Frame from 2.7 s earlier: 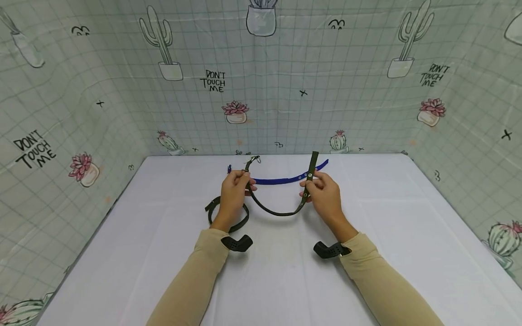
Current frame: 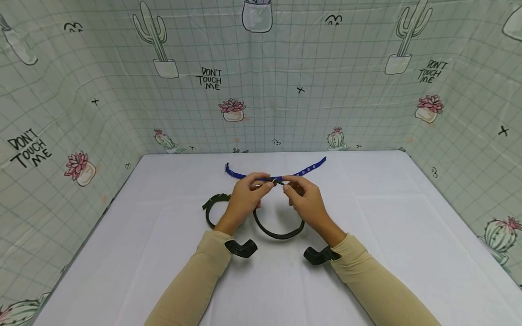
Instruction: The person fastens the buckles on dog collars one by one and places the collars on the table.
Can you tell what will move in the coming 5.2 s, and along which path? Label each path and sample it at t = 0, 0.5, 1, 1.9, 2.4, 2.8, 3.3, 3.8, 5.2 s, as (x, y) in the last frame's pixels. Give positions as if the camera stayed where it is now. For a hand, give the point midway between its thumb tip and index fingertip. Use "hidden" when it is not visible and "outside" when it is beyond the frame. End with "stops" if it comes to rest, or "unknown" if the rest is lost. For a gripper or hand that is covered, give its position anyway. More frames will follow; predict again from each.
dark green dog collar: (279, 236) (280, 238) (281, 237) (277, 233) (275, 229) (274, 229) (274, 229) (272, 227) (266, 221)
left hand: (275, 180) (280, 182) (280, 179) (285, 186) (288, 191) (289, 190) (285, 186) (284, 185) (282, 182)
right hand: (284, 182) (283, 183) (280, 185) (290, 182) (291, 177) (293, 174) (294, 173) (293, 175) (290, 185)

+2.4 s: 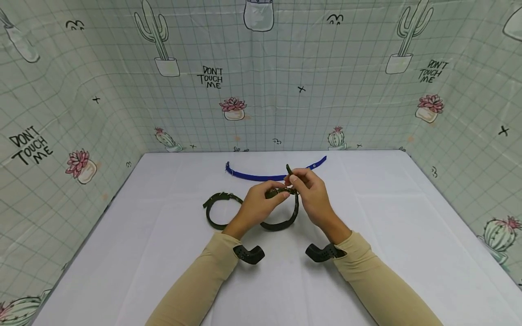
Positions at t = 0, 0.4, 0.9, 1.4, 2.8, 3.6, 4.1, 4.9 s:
dark green dog collar: (276, 227) (275, 228) (274, 228) (273, 226) (267, 220) (269, 223) (275, 230) (279, 222)
left hand: (289, 190) (290, 189) (286, 185) (285, 184) (282, 181) (284, 181) (282, 180) (267, 167)
right hand: (292, 176) (293, 173) (295, 172) (294, 174) (290, 184) (287, 185) (282, 183) (287, 184)

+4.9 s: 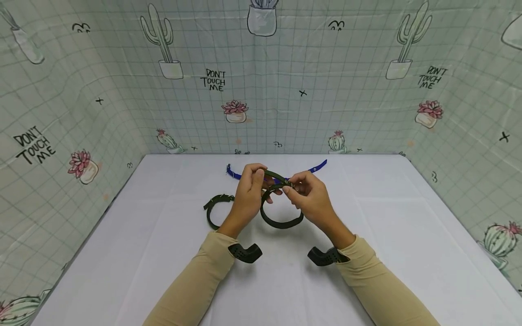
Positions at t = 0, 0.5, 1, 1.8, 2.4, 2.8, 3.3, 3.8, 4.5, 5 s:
dark green dog collar: (281, 225) (283, 224) (286, 224) (287, 223) (284, 213) (282, 217) (284, 214) (286, 220) (279, 220) (279, 221)
left hand: (269, 169) (267, 168) (275, 172) (289, 183) (283, 181) (281, 184) (282, 182) (291, 181) (282, 173) (280, 175)
right hand: (288, 186) (287, 183) (290, 181) (293, 180) (289, 183) (285, 187) (289, 184) (295, 176) (293, 181) (292, 181)

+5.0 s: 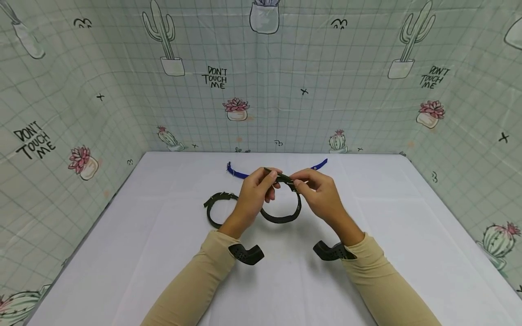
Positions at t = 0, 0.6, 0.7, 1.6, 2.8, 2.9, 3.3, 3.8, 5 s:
left hand: (281, 173) (287, 180) (286, 179) (288, 182) (286, 180) (286, 180) (280, 178) (270, 174) (267, 194)
right hand: (293, 180) (290, 177) (292, 176) (296, 175) (291, 182) (291, 183) (285, 185) (285, 183) (292, 194)

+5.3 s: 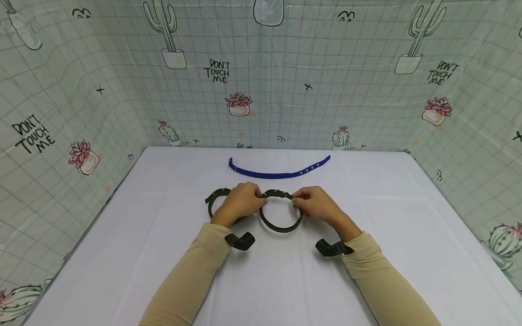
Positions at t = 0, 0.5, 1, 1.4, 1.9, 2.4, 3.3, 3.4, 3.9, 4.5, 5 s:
dark green dog collar: (281, 229) (278, 236) stops
blue dog collar: (279, 176) (279, 176) (279, 176) (279, 176) (279, 176) (279, 176) (279, 176) (280, 175) (280, 179) (281, 184) (285, 190)
left hand: (267, 199) (264, 206) (262, 208) (261, 207) (260, 191) (256, 184) (254, 169) (254, 170) (251, 171) (250, 171) (249, 159)
right hand: (293, 199) (291, 204) (289, 208) (288, 207) (295, 196) (309, 178) (307, 166) (306, 166) (310, 172) (313, 175) (319, 174)

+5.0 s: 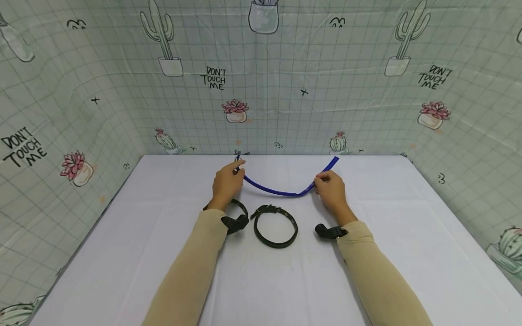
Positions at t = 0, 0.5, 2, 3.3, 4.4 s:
blue dog collar: (283, 194) (285, 197) (292, 227) (287, 231) (287, 234)
left hand: (247, 165) (242, 159) (270, 170) (281, 170) (288, 188)
right hand: (317, 178) (319, 175) (307, 177) (293, 185) (290, 187)

